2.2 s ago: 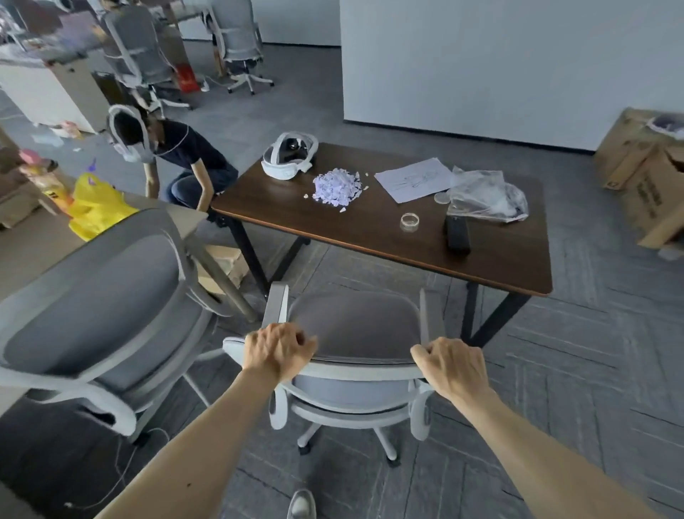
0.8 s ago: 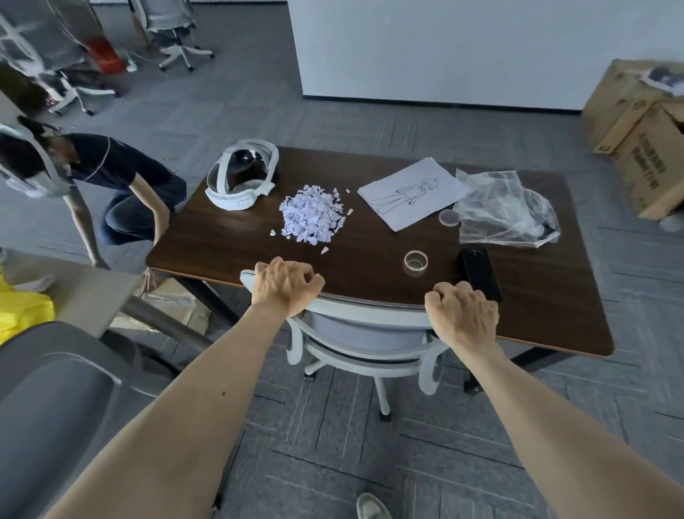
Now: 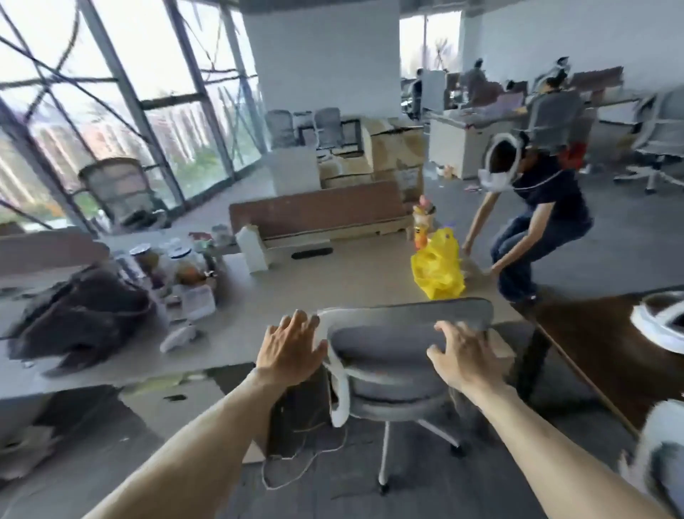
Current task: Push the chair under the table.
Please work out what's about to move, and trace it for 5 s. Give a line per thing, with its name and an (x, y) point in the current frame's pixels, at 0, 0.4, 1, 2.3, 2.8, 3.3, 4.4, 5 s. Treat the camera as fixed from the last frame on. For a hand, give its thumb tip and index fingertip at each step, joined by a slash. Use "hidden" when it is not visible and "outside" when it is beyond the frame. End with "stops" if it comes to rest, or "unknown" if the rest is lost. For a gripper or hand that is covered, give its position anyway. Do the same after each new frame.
left hand: (328, 340)/(318, 325) outside outside unknown
right hand: (431, 345)/(436, 327) outside/(15, 425) outside unknown

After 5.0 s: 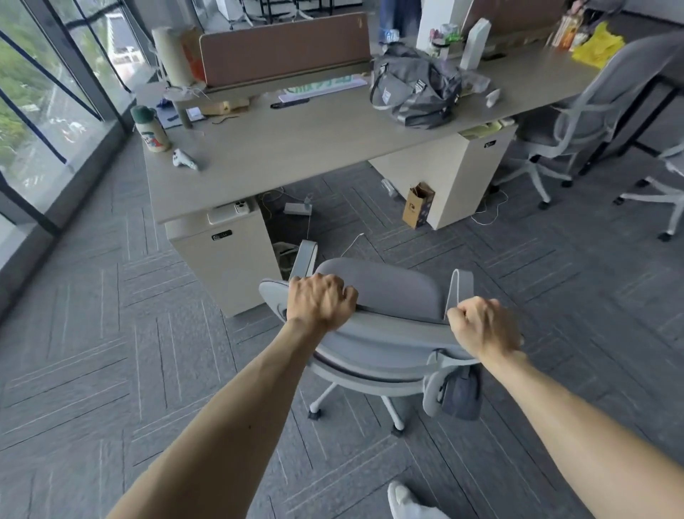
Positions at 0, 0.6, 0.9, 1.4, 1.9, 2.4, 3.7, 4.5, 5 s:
gray office chair with black pouch: (374, 337) (410, 264) (406, 232) (393, 188) (395, 171) (404, 156) hidden hidden hidden
left hand: (343, 287)/(329, 306) (395, 203)/(383, 216) (387, 170)/(379, 182) (378, 126)/(369, 139) (382, 113)/(374, 125) (382, 109)/(374, 122) (94, 93)/(82, 101) outside outside
right hand: (458, 313)/(472, 331) (501, 207)/(501, 220) (484, 166)/(489, 178) (454, 124)/(454, 137) (443, 102)/(439, 114) (440, 98)/(437, 110) (183, 83)/(191, 92) outside outside

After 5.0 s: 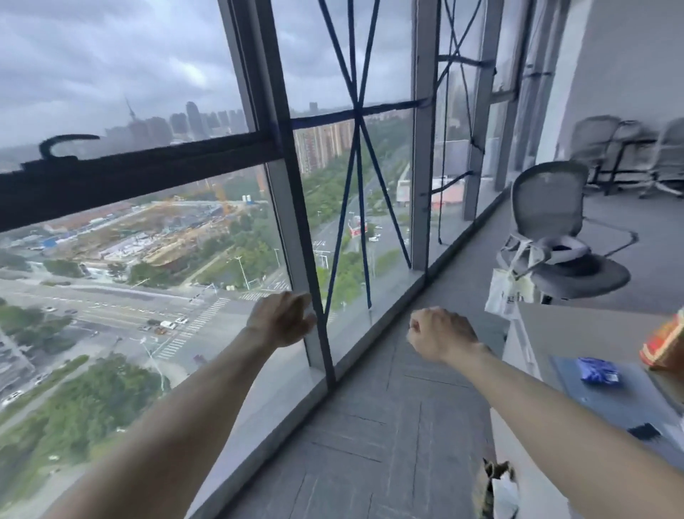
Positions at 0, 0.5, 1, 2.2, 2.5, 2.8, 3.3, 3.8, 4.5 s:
gray office chair with ring cushion and white tote bag: (560, 240) (560, 240) (560, 240) (554, 243) (549, 250) (548, 247) (547, 247) (551, 243) (592, 266)
left hand: (313, 310)/(305, 307) (380, 223)/(374, 223) (413, 198)/(410, 197) (493, 164)/(495, 164) (522, 160)/(528, 160) (549, 159)/(560, 158) (566, 156)/(566, 165) (575, 163)/(576, 167) (623, 175)/(623, 177)
right hand: (413, 329)/(417, 335) (444, 235)/(445, 239) (462, 200)/(463, 203) (532, 164)/(540, 166) (537, 171)/(540, 171) (539, 170)/(541, 169) (544, 170)/(550, 173) (540, 167)/(536, 174) (575, 179)/(570, 187)

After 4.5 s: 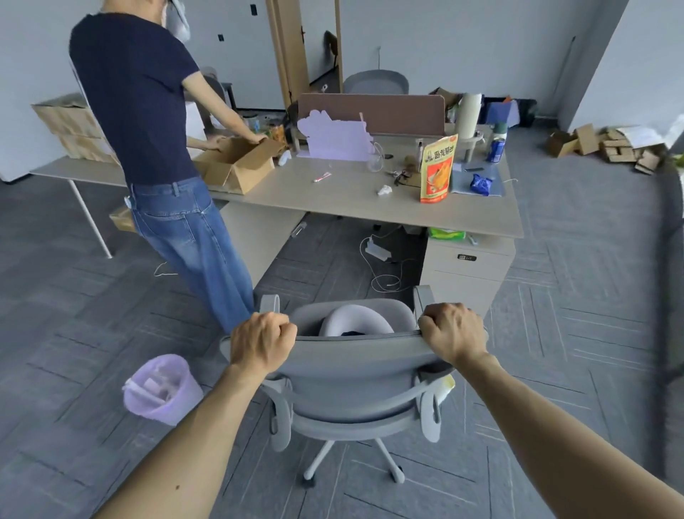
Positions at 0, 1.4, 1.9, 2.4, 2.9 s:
gray office chair with ring cushion and white tote bag: (353, 375) (350, 265) (337, 261) (331, 257) (321, 252)
left hand: (284, 325)/(274, 338) (303, 169)/(298, 178) (288, 165)/(284, 173) (279, 159)/(276, 167) (272, 156)/(266, 164)
right hand: (427, 320)/(433, 330) (381, 176)/(388, 183) (362, 171)/(369, 180) (349, 168)/(358, 179) (339, 162)/(348, 174)

